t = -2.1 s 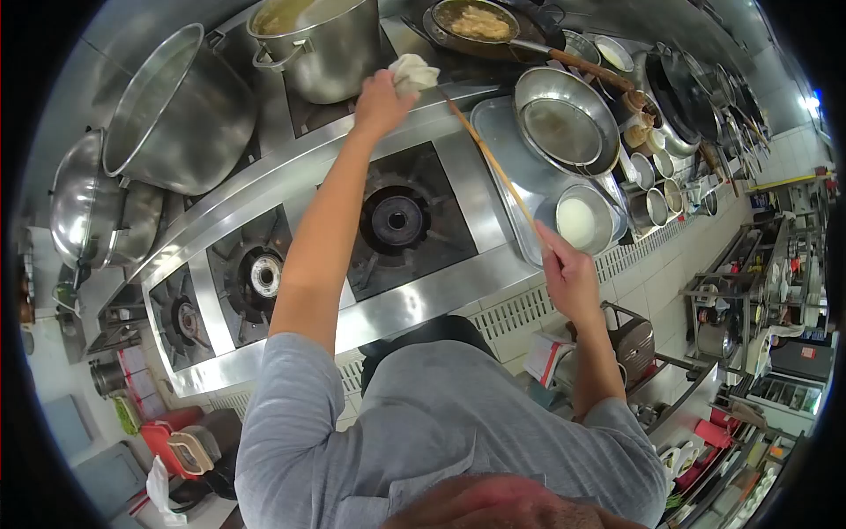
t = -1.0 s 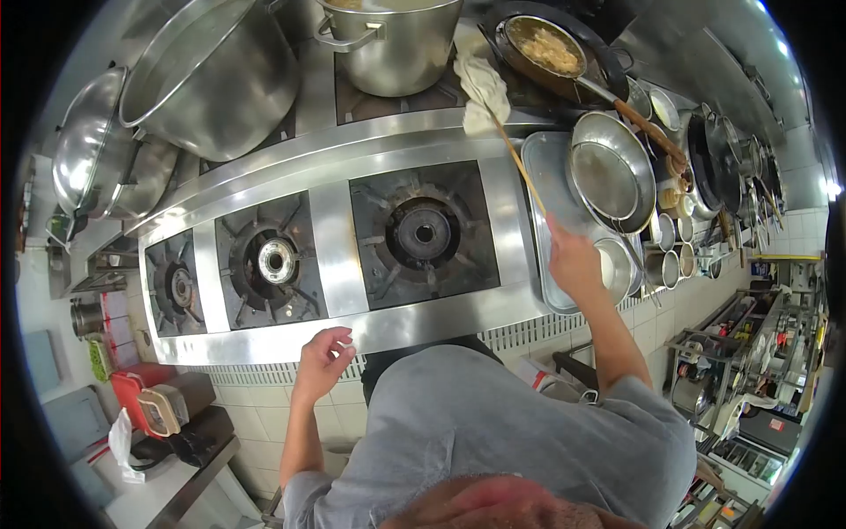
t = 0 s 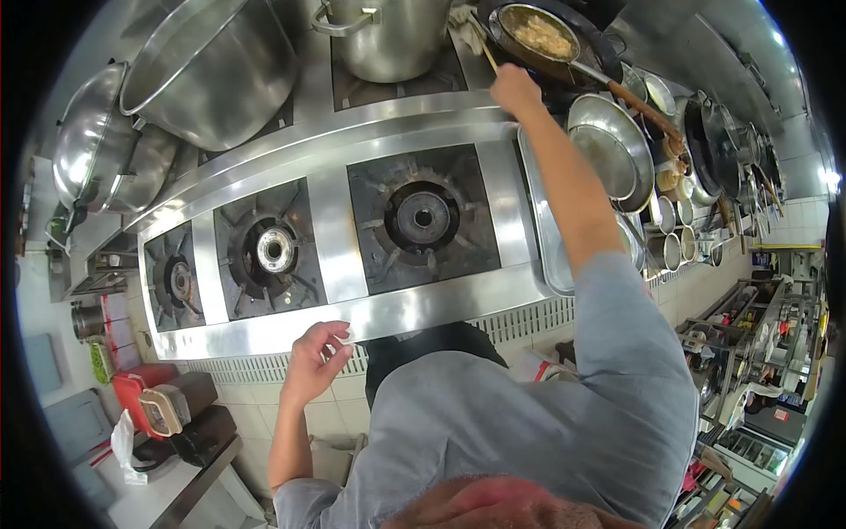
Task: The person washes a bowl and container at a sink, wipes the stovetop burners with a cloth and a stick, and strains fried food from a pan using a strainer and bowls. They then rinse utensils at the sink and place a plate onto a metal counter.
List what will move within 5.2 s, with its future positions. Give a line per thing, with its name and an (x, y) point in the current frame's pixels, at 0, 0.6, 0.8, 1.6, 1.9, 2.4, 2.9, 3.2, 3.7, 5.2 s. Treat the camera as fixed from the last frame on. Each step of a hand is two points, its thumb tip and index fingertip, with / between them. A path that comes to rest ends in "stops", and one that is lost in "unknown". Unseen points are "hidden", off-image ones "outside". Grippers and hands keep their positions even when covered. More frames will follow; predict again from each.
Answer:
white cleaning cloth: (465, 26) (474, 43) (462, 27) (490, 156) (484, 157) (428, 151) (380, 171) (377, 163) (304, 166) (337, 134)
long wooden stick: (490, 58) (507, 92) (484, 53) (483, 212) (450, 219) (476, 209) (362, 266) (331, 265) (246, 333) (256, 333)
left hand: (348, 349)/(345, 328) (349, 351)/(346, 330) (354, 353)/(351, 331) (325, 357)/(326, 335) (301, 366)/(302, 347) (300, 366)/(300, 345) (375, 298)/(393, 298) (338, 286)/(344, 293) (258, 366)/(267, 370) (266, 375)/(276, 378)
right hand: (500, 83)/(503, 82) (523, 126)/(521, 113) (493, 79)/(495, 76) (514, 271)/(511, 250) (453, 271)/(455, 243) (503, 262)/(501, 239) (398, 335)/(396, 311) (400, 239)/(411, 235) (324, 161)/(323, 153) (356, 134)/(349, 123)

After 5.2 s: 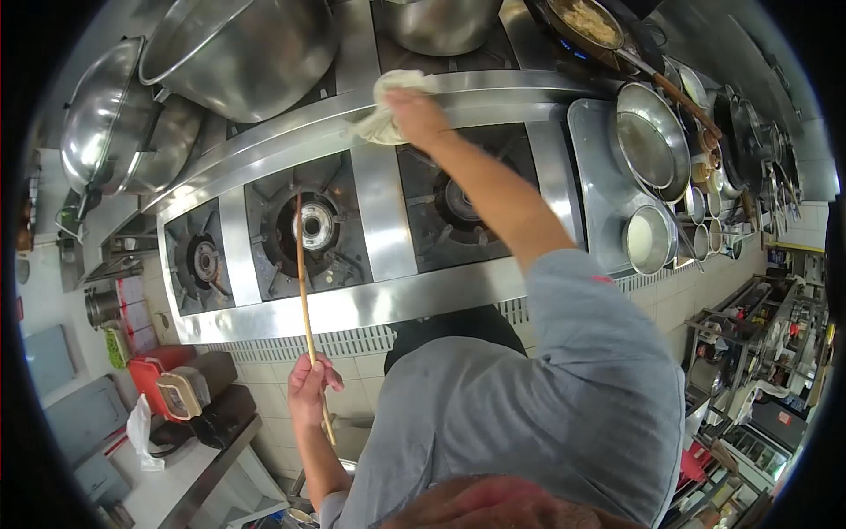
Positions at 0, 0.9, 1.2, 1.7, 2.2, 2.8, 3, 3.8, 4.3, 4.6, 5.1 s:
white cleaning cloth: (387, 106) (554, 102) (536, 101) (559, 232) (522, 132) (561, 292) (546, 304) (353, 323) (348, 213) (325, 324) (180, 338)
long wooden stick: (305, 317) (300, 326) (308, 317) (317, 299) (335, 293) (354, 323) (316, 365) (245, 387) (232, 421) (212, 444) (179, 430)
left hand: (317, 362)/(328, 365) (318, 376)/(329, 378) (323, 367)/(334, 369) (324, 351)/(335, 355) (342, 356)/(350, 358) (353, 380)/(359, 383) (319, 416)/(325, 416) (265, 430)/(274, 429) (254, 453)/(264, 451) (230, 462)/(238, 460) (192, 447)/(197, 446)
right hand: (407, 107)/(399, 95) (578, 75)/(579, 74) (539, 104)/(537, 101) (557, 256)/(559, 242) (532, 127)/(530, 114) (548, 310)/(545, 307) (559, 298)/(558, 288) (371, 331)/(362, 315) (368, 227)/(356, 209) (349, 331)/(336, 325) (181, 330)/(176, 332)

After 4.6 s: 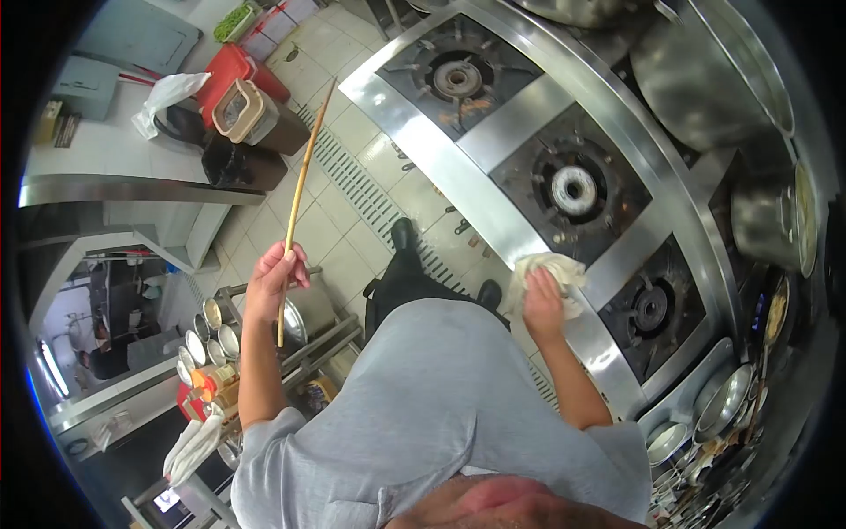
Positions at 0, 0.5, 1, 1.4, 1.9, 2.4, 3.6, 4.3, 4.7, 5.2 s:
white cleaning cloth: (549, 274) (387, 104) (364, 116) (606, 104) (469, 17) (599, 105) (560, 290) (577, 328) (430, 407) (408, 486)
long wooden stick: (295, 209) (237, 139) (242, 109) (253, 96) (248, 105) (261, 82) (315, 57) (349, 131) (452, 406) (479, 507)
left hand: (291, 250)/(301, 257) (229, 168)/(235, 173) (230, 130)/(235, 137) (240, 117)/(245, 123) (238, 127)/(243, 133) (246, 107)/(251, 114) (285, 79)/(287, 88) (306, 150)/(307, 156) (425, 396)/(420, 389) (472, 504)/(468, 503)
right hand: (534, 291)/(531, 274) (362, 81)/(353, 76) (348, 77)/(344, 74) (568, 85)/(572, 77) (465, 13)/(464, 11) (588, 79)/(590, 82) (527, 265)/(539, 260) (556, 339)/(561, 344) (416, 445)/(423, 445) outside

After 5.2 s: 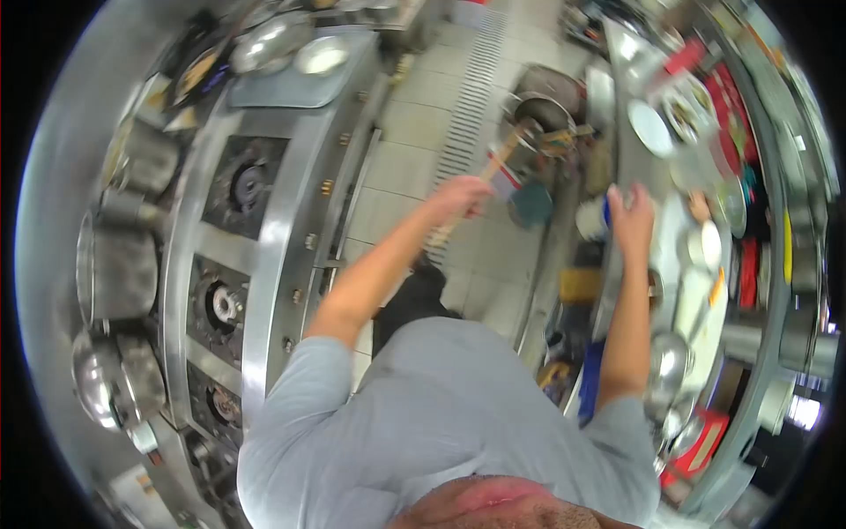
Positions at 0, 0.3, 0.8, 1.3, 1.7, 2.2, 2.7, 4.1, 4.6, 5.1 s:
white cleaning cloth: (583, 244) (645, 217) (645, 217) hidden hidden hidden hidden hidden hidden hidden
long wooden stick: (484, 179) (536, 144) (543, 144) (550, 126) hidden hidden hidden hidden hidden hidden
fine mesh strainer with metal handle: (271, 48) (271, 48) (271, 48) (268, 29) (260, 41) (277, 39) (272, 38) (184, 50) (189, 43) (189, 40)
large steel bowl: (271, 41) (271, 41) (271, 41) (271, 41) (271, 41) (271, 41) (271, 41) outside outside (167, 26)
left hand: (486, 190)/(489, 196) (544, 163)/(544, 170) (358, 46)/(388, 50) (277, 24)/(284, 22) (285, 29)/(288, 32) (280, 64)/(280, 69) (265, 42)/(275, 42) (194, 37)/(198, 39) (196, 27)/(199, 28) (197, 22)/(200, 23)
right hand: (611, 193)/(629, 184) (504, 166)/(508, 162) (561, 155)/(554, 160) (568, 123)/(571, 125) (521, 66)/(522, 66) (349, 30)/(351, 34) (307, 18)/(312, 23) outside outside outside

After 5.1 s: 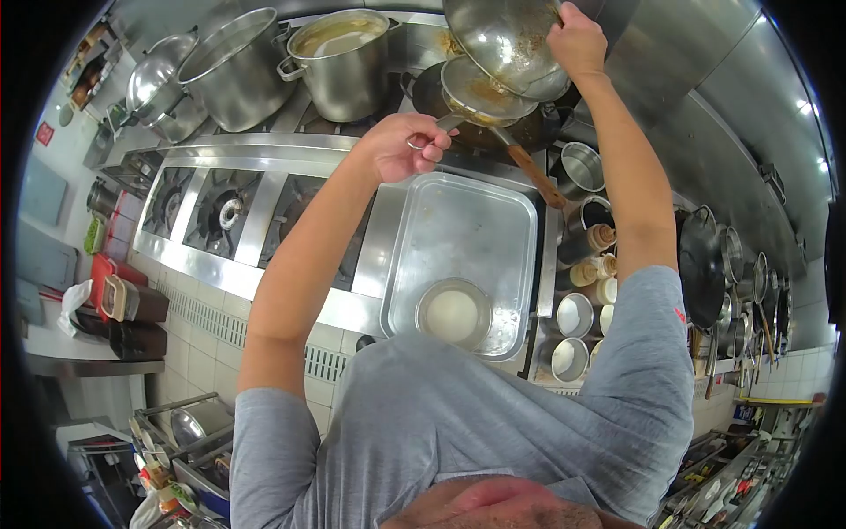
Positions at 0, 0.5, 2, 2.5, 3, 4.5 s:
fine mesh strainer with metal handle: (488, 90) (479, 78) (469, 74) (465, 73) (475, 58) (468, 63)
large steel bowl: (509, 36) (495, 20) (491, 23) (596, 51) (648, 200) (485, 227)
left hand: (441, 134)/(454, 133) (429, 129)/(446, 127) (420, 125)/(438, 123) (418, 123)/(435, 122) (427, 98)/(443, 101) (439, 122)/(449, 120)
right hand: (560, 21)/(563, 16) (535, 2)/(536, 5) (539, 3)/outside (647, 91)/(650, 92) (670, 256)/(677, 267) (510, 264)/(514, 260)

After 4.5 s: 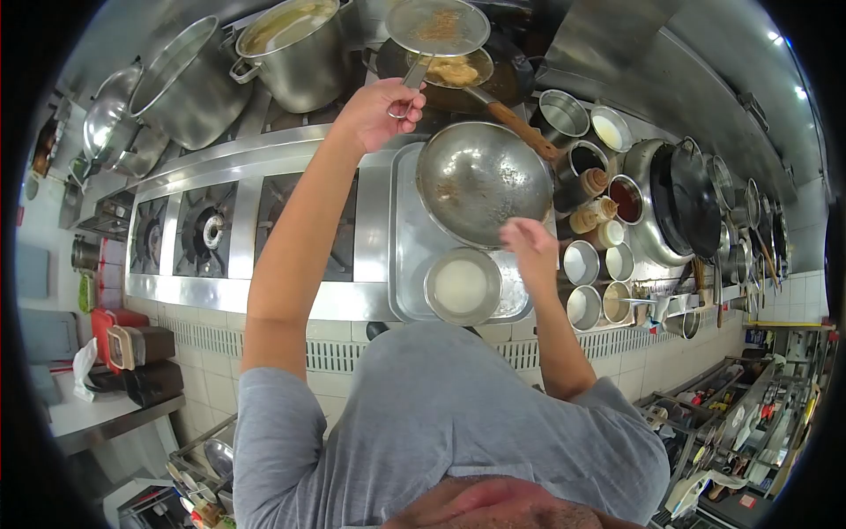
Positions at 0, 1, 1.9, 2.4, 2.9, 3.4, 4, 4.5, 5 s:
fine mesh strainer with metal handle: (438, 25) (458, 41) (280, 128) (99, 366) (84, 364) (104, 363) (102, 367) (80, 367) (58, 326)
left hand: (417, 91)/(425, 87) (479, 129)/(479, 127) (239, 365)/(245, 353) (202, 462)/(205, 453) (184, 468)/(188, 464) (155, 452)/(161, 450) (146, 452)/(151, 448) (104, 382)/(108, 377) (71, 335)/(73, 331)
right hand: (514, 224)/(516, 219) (476, 154)/(469, 146) (401, 241)/(381, 236) (134, 367)/(134, 368) (100, 354)/(94, 351) (109, 353)/(104, 352) (108, 355)/(105, 353) (98, 362)/(98, 363) (74, 317)/(77, 318)

